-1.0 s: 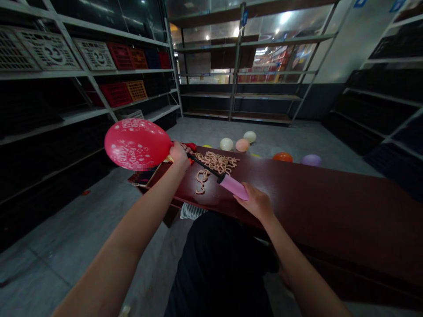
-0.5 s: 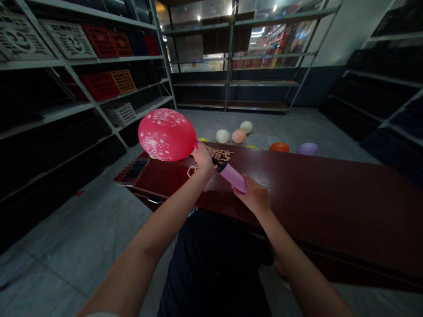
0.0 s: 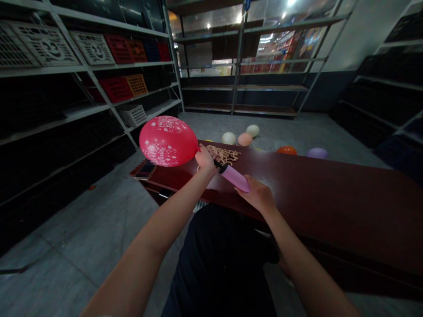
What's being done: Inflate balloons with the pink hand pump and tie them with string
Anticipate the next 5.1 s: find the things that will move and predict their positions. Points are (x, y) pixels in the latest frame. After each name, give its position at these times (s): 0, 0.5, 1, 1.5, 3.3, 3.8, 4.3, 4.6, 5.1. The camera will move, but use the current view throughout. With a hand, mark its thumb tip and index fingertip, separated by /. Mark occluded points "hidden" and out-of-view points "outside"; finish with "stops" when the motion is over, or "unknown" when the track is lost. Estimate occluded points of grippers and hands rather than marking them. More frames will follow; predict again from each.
red Happy Birthday balloon: (169, 141) (141, 140) (179, 131) (170, 147) (148, 130) (153, 132) (185, 132) (164, 138) (147, 140)
pink hand pump: (233, 177) (232, 180) (242, 174) (235, 177) (233, 179) (237, 176) (240, 174) (234, 177) (233, 180)
left hand: (202, 143)/(206, 152) (177, 136)/(180, 142) (213, 138)/(217, 147) (202, 142)/(206, 150) (185, 138)/(185, 144) (189, 132)/(192, 140) (216, 140)/(219, 148) (200, 141)/(203, 150) (183, 138)/(186, 145)

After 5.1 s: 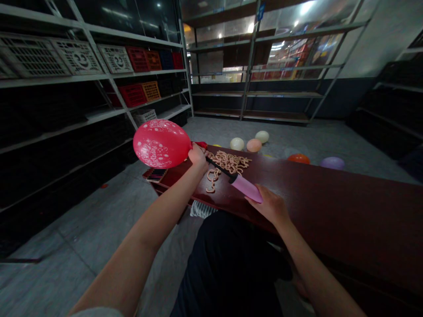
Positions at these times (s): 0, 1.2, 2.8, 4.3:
red Happy Birthday balloon: (162, 144) (158, 140) (163, 142) (153, 144)

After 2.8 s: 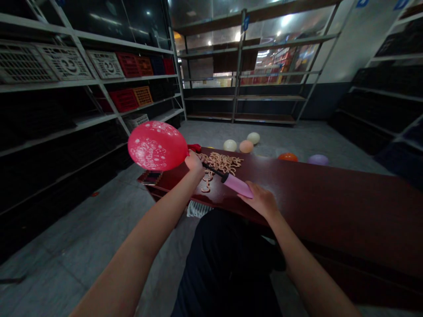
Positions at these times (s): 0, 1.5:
red Happy Birthday balloon: (158, 145) (148, 148)
left hand: (192, 149)/(194, 155) (184, 144)/(187, 150)

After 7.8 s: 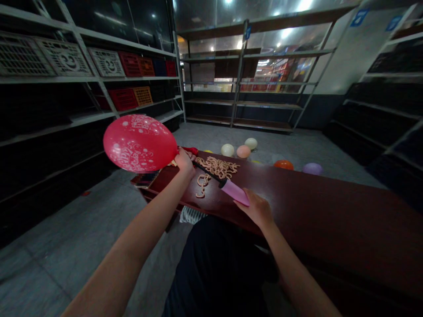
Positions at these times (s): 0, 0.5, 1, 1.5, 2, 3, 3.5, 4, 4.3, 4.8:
red Happy Birthday balloon: (140, 143) (186, 140) (164, 155) (134, 144) (176, 143) (198, 136) (225, 134) (249, 141) (244, 142) (269, 134)
pink hand pump: (233, 190) (243, 186) (233, 190) (231, 191) (242, 186) (251, 192) stops
left hand: (181, 147)/(185, 154) (216, 153)/(220, 161) (202, 156)/(206, 163) (178, 145)/(181, 150) (214, 150)/(219, 159) (216, 156)/(219, 161) (229, 159)/(231, 164) (243, 168)/(240, 171) (249, 168)/(243, 169) (235, 165)/(236, 166)
right hand: (236, 199)/(241, 190) (240, 195)/(247, 187) (236, 199)/(240, 190) (236, 199)/(239, 190) (241, 195)/(246, 187) (235, 185)/(236, 178) (239, 183)/(234, 173) (248, 168)/(245, 166) (249, 166)/(247, 168) (261, 154)/(259, 155)

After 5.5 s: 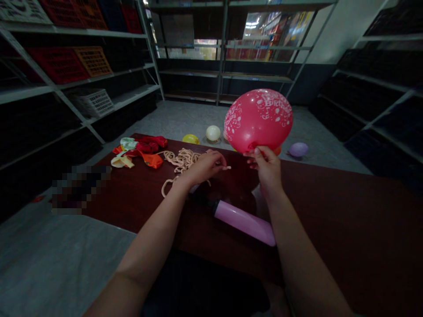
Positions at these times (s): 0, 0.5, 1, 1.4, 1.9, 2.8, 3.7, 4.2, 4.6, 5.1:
red Happy Birthday balloon: (258, 122) (259, 121) (243, 126) (242, 123) (238, 128) (235, 128) (245, 128) (239, 127) (243, 127) (250, 128)
short beige string: (225, 167) (258, 134) (247, 147) (248, 145) (250, 150) (252, 151) (247, 150) (240, 149) (244, 151) (252, 156)
left hand: (224, 165)/(224, 166) (256, 135)/(250, 131) (248, 156)/(254, 144) (246, 154)/(256, 150) (246, 159)/(254, 154) (243, 160)/(250, 158) (239, 144)/(241, 142) (244, 145)/(243, 145) (247, 148)/(246, 146) (245, 143)/(247, 143)
right hand: (254, 147)/(250, 149) (250, 148)/(245, 152) (244, 154)/(243, 152) (245, 153)/(243, 152) (259, 145)/(244, 151) (249, 149)/(252, 150) (260, 147)/(259, 152) (234, 162)/(236, 159) (237, 157)/(238, 157) (254, 152)/(254, 159)

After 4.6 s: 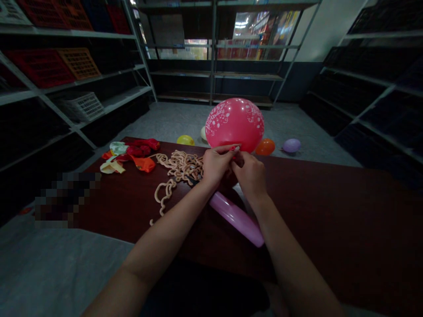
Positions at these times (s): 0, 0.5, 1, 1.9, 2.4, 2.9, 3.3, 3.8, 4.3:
red Happy Birthday balloon: (235, 127) (241, 128) (236, 106) (247, 126) (241, 128) (237, 127) (230, 127) (228, 127) (233, 127)
short beige string: (237, 151) (244, 156) (257, 165) (236, 153) (247, 162) (248, 158) (248, 155) (238, 148) (244, 148)
left hand: (239, 147)/(239, 146) (237, 143)/(239, 143) (252, 165)/(255, 165) (237, 144)/(233, 150) (249, 163)/(247, 163) (246, 156)/(251, 156) (243, 148)/(244, 148) (238, 144)/(237, 148) (242, 152)/(248, 150)
right hand: (230, 157)/(231, 157) (246, 151)/(247, 159) (256, 147)/(255, 153) (237, 159)/(236, 158) (240, 155)/(239, 158) (237, 157)/(240, 159) (232, 157)/(234, 155) (239, 154)/(239, 153) (244, 150)/(242, 149)

